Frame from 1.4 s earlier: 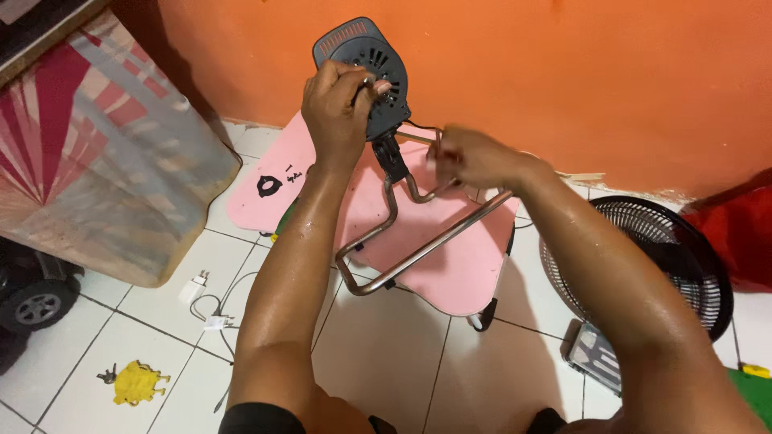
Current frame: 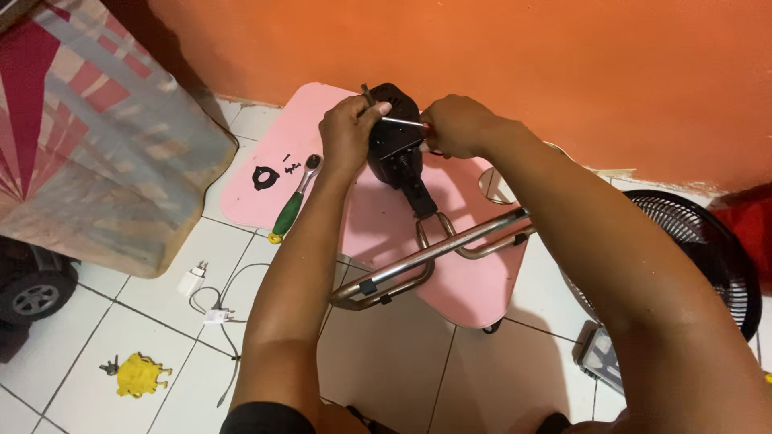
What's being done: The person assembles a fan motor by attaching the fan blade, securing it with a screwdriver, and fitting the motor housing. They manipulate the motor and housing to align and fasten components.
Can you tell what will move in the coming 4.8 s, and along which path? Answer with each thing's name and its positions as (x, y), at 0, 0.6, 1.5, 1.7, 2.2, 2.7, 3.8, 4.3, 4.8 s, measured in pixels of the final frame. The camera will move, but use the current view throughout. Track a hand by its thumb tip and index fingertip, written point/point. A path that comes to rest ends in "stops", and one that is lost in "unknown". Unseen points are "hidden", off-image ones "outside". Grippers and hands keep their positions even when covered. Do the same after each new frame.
black fan motor on chrome stand: (398, 147) (383, 139) (370, 131) (371, 131) (365, 132) (364, 144) (356, 122) (352, 123) (371, 131)
red-handled screwdriver: (423, 127) (421, 124) (428, 119) (427, 121) (423, 129) (423, 135) (420, 136) (424, 131) (430, 107)
left hand: (387, 105)/(378, 115) (390, 170)/(375, 88) (398, 154)/(377, 94) (396, 155)/(377, 98) (396, 154)/(375, 100) (385, 137)/(380, 101) (406, 151)/(370, 96) (395, 154)/(374, 97) (390, 128)/(369, 96)
right hand: (433, 144)/(437, 144) (427, 142)/(433, 140) (421, 146)/(435, 140) (419, 146)/(434, 140) (416, 147)/(430, 137) (416, 148)/(431, 137) (418, 143)/(425, 132) (418, 144)/(431, 138) (432, 115)/(430, 119)

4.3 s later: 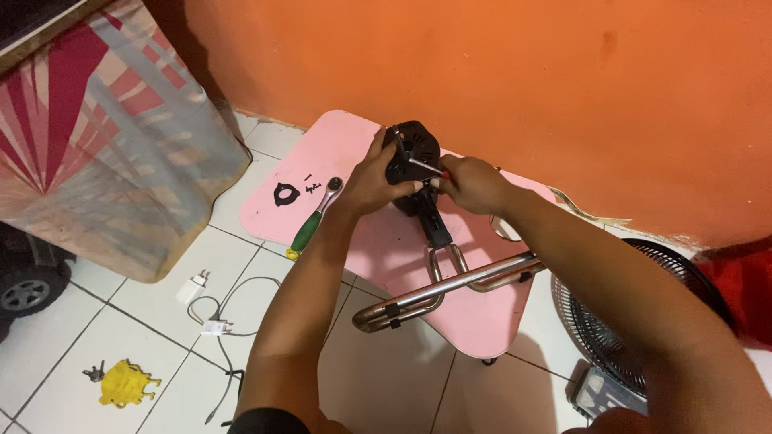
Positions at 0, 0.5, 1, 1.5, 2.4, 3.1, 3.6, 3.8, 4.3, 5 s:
black fan motor on chrome stand: (414, 169) (416, 174) (378, 89) (323, 26) outside outside stops
red-handled screwdriver: (442, 174) (450, 153) (448, 153) (434, 152) (439, 154) (418, 142) (392, 107) (377, 92) (432, 117) (418, 114)
left hand: (414, 191)/(399, 139) (411, 168)/(393, 137) (397, 164)/(400, 175) (401, 169)/(409, 186) (417, 164)/(426, 169) (414, 130)/(416, 135) (381, 90)/(388, 102) (358, 62)/(367, 74) (387, 94)/(396, 90) (394, 114)/(404, 111)
right hand: (436, 185)/(447, 180) (452, 160)/(449, 164) (433, 169)/(454, 160) (411, 175)/(446, 152) (412, 178)/(454, 155) (416, 159)/(423, 148) (391, 115)/(401, 126) (385, 114)/(389, 120) (420, 109)/(438, 97) (427, 131)/(432, 91)

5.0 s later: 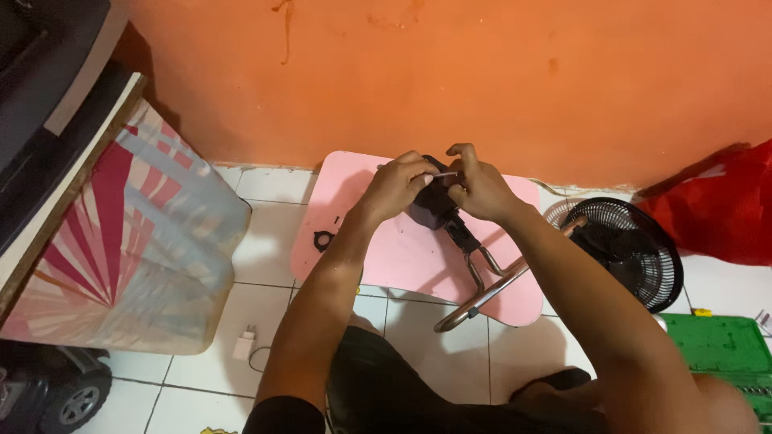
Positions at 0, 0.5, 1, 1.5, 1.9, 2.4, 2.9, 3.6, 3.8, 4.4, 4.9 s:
black fan motor on chrome stand: (434, 203) (434, 203) (434, 203) (434, 203) (434, 203) (434, 203) (410, 197) (418, 195) (415, 191) (418, 188) (418, 186)
red-handled screwdriver: (448, 175) (441, 179) (439, 187) (439, 189) (455, 176) (460, 194) (453, 197) (457, 208) (453, 214) (454, 227) (454, 229)
left hand: (429, 179)/(435, 174) (430, 187)/(432, 176) (430, 186)/(441, 183) (441, 198)/(437, 193) (437, 187)/(435, 184) (417, 181)/(408, 197) (425, 193)/(430, 205) (426, 181)/(409, 168) (428, 181)/(408, 170) (431, 180)/(428, 188) (433, 181)/(432, 189)
right hand: (458, 187)/(455, 154) (450, 202)/(451, 167) (447, 203)/(445, 168) (435, 207)/(440, 172) (460, 166)/(455, 174) (457, 192)/(460, 188) (448, 198)/(455, 191) (448, 217)/(450, 205) (453, 226)/(454, 218) (464, 252)/(461, 244) (462, 257)/(459, 249)

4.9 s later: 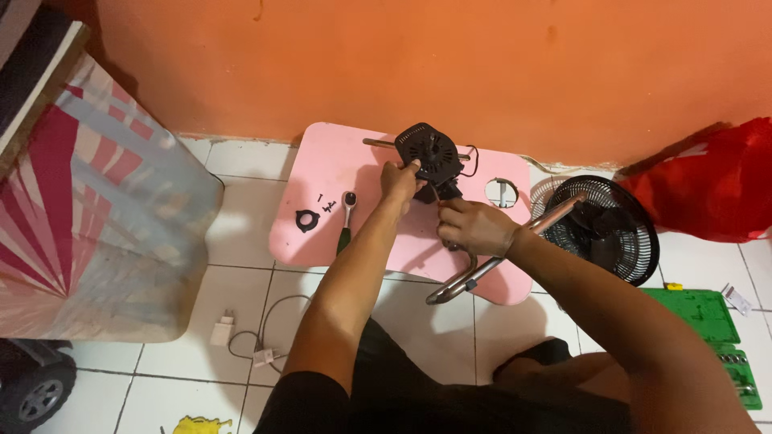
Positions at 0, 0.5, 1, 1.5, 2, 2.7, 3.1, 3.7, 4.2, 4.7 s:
black fan motor on chrome stand: (431, 162) (433, 161) (436, 155) (435, 154) (435, 149) (436, 150) (436, 151) (437, 148) (442, 148) (445, 144)
red-handled screwdriver: (443, 211) (455, 202) (466, 188) (451, 210) (454, 209) (454, 205) (464, 180) (464, 160) (451, 188) (463, 206)
right hand: (452, 239)/(449, 231) (452, 208)/(453, 200) (456, 188)/(464, 183) (454, 230)/(459, 221) (458, 227)/(462, 215) (449, 223)/(459, 218) (452, 175)/(465, 180) (456, 146)/(469, 155) (438, 190)/(454, 184) (459, 218)/(471, 213)

